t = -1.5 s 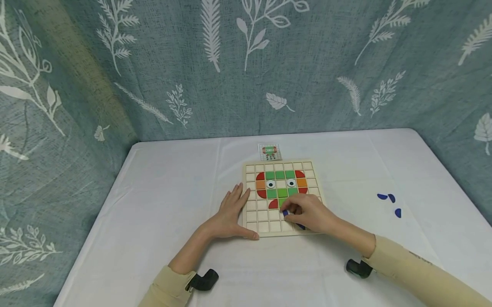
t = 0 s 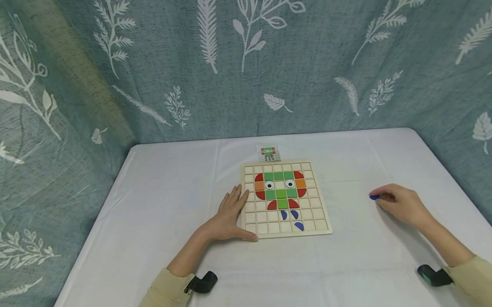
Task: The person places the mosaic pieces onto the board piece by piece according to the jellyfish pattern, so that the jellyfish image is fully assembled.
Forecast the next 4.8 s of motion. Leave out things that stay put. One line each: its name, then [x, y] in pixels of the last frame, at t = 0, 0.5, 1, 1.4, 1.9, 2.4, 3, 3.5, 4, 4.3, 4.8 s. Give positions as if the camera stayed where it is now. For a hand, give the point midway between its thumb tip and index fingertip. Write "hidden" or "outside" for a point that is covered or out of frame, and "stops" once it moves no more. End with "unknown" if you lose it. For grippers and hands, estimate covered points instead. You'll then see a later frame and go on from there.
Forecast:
blue half-circle mosaic piece: [374, 197] [367, 199] [363, 200] [341, 200] [302, 215] [288, 226] stops
blue half-circle mosaic piece: [392, 197] [392, 197] [392, 197] [392, 197] [392, 197] [392, 197] [392, 197] [392, 197] [393, 196] [387, 196] [374, 198]
right hand: [361, 197] [350, 197] [347, 197] [326, 197] [289, 215] [273, 225] [275, 223] [324, 201] [375, 195] [372, 195] [359, 197]

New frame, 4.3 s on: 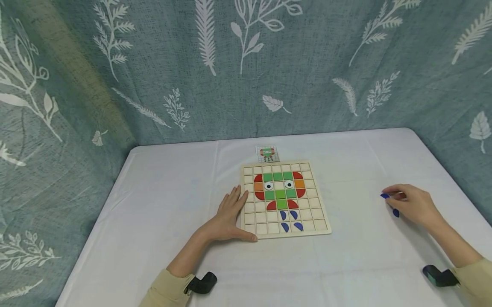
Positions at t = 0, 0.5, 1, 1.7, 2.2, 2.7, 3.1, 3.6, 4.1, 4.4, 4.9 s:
blue half-circle mosaic piece: [385, 195] [372, 198] [369, 198] [322, 201] [281, 214] [271, 216] stops
right hand: [371, 195] [358, 197] [354, 197] [310, 201] [269, 214] [259, 215] [259, 215] [277, 207] [320, 201] [353, 203] [379, 210]

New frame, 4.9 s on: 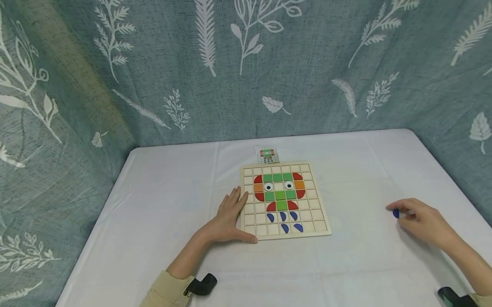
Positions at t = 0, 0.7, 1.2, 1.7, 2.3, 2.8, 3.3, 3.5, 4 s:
blue half-circle mosaic piece: [396, 213] [369, 214] [360, 209] [361, 212] [329, 208] [290, 220] [273, 228] [272, 228] hidden
right hand: [378, 210] [352, 211] [348, 208] [346, 211] [315, 208] [278, 221] [260, 228] [260, 228] unknown

